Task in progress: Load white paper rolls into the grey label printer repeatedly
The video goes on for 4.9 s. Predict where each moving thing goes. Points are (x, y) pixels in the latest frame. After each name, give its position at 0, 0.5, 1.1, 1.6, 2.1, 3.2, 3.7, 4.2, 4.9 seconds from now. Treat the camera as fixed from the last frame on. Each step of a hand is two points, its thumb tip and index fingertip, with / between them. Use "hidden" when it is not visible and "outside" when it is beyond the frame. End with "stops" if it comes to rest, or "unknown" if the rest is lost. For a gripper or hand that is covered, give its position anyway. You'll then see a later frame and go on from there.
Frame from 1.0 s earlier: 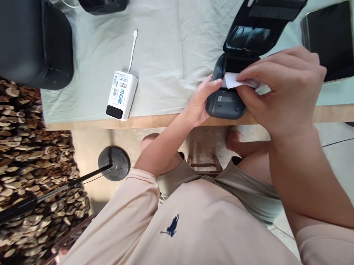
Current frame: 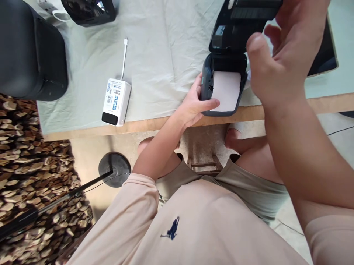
grey label printer: (225, 77) (220, 80) (218, 85) (220, 84) (214, 79) (217, 81) (216, 81) (219, 79) (220, 79)
white paper roll with wide black core: (226, 88) (219, 99) (214, 108) (216, 108) (213, 100) (216, 85) (266, 47) (326, 54) (275, 81)
left hand: (223, 99)/(216, 73) (220, 97)/(211, 71) (206, 83)/(212, 67) (208, 84)/(209, 66) (190, 82)/(196, 89) (196, 81)/(211, 78) (194, 79)/(211, 75) (198, 79)/(214, 74) (198, 76)/(213, 74)
right hand: (252, 43)/outside (232, 90)/(226, 79) (229, 99)/(241, 66) (231, 95)/(244, 69) (231, 98)/(235, 58) (227, 78)/(222, 70) (287, 55)/(273, 18) (285, 71)/(303, 55) (254, 87)/(278, 63)

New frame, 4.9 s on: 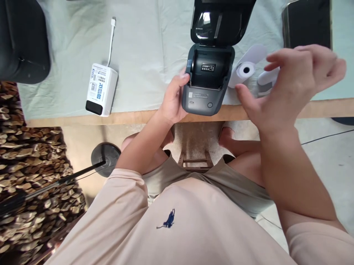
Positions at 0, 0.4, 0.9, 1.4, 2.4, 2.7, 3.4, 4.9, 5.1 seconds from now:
grey label printer: (209, 74) (209, 73) (209, 73) (206, 75) (209, 73) (210, 71) (207, 81) (212, 70) (210, 69)
white paper roll with narrow core: (243, 73) (251, 70) (271, 77) (288, 82) (274, 57) (247, 48) (225, 64) (214, 83) (212, 82)
left hand: (186, 69)/(202, 68) (188, 69)/(203, 68) (189, 69)/(203, 68) (187, 69)/(198, 77) (193, 71)/(202, 66) (193, 70)/(201, 68) (203, 75)/(206, 69) (203, 93)/(202, 62) (205, 92)/(204, 65)
right hand: (243, 86)/(271, 61) (242, 80)/(256, 61) (275, 89)/(259, 68) (305, 90)/(304, 76) (263, 73)/(278, 20) (233, 75)/(248, 36) (225, 81)/(235, 66) outside (231, 43)/(221, 14)

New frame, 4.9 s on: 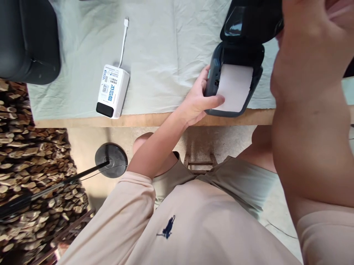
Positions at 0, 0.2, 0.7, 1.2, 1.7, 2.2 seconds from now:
white paper roll with narrow core: (235, 85) (234, 85) (231, 101) (226, 103) (226, 102) (234, 81)
left hand: (222, 96)/(221, 64) (225, 96)/(224, 67) (228, 89)/(226, 62) (216, 70)/(230, 71) (211, 68)/(222, 74) (216, 68)/(233, 70)
right hand: outside (266, 44)/(258, 13) (242, 79)/(258, 38) (235, 80)/(254, 39) (237, 96)/(269, 32) outside/(282, 15)

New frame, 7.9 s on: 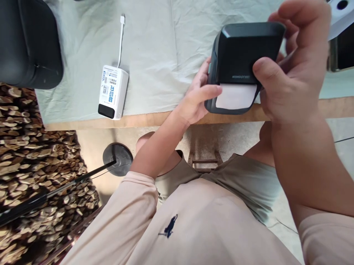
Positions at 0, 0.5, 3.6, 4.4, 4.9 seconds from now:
grey label printer: (241, 66) (240, 70) hidden (240, 68) (236, 73)
white paper roll with wide black core: (236, 96) (232, 100) (300, 82) (300, 82) hidden
white paper roll with narrow core: (341, 13) (341, 13) hidden hidden (251, 52)
left hand: (228, 82)/(228, 58) (213, 65)/(240, 53) unknown

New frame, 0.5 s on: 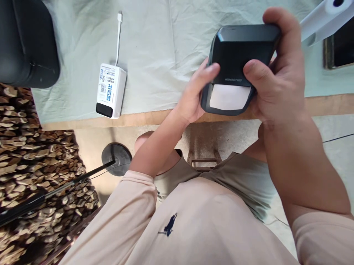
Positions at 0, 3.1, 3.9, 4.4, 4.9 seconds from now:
white paper roll with wide black core: (230, 97) (296, 78) (296, 78) hidden hidden
white paper roll with narrow core: (327, 16) hidden hidden (249, 49) (251, 48)

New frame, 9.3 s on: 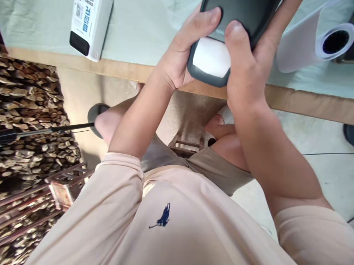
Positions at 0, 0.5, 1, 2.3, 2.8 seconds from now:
grey label printer: (230, 33) (229, 27) (228, 21) (225, 18) (214, 1)
white paper roll with narrow core: (211, 57) (211, 59) (210, 61) (233, 19) hidden

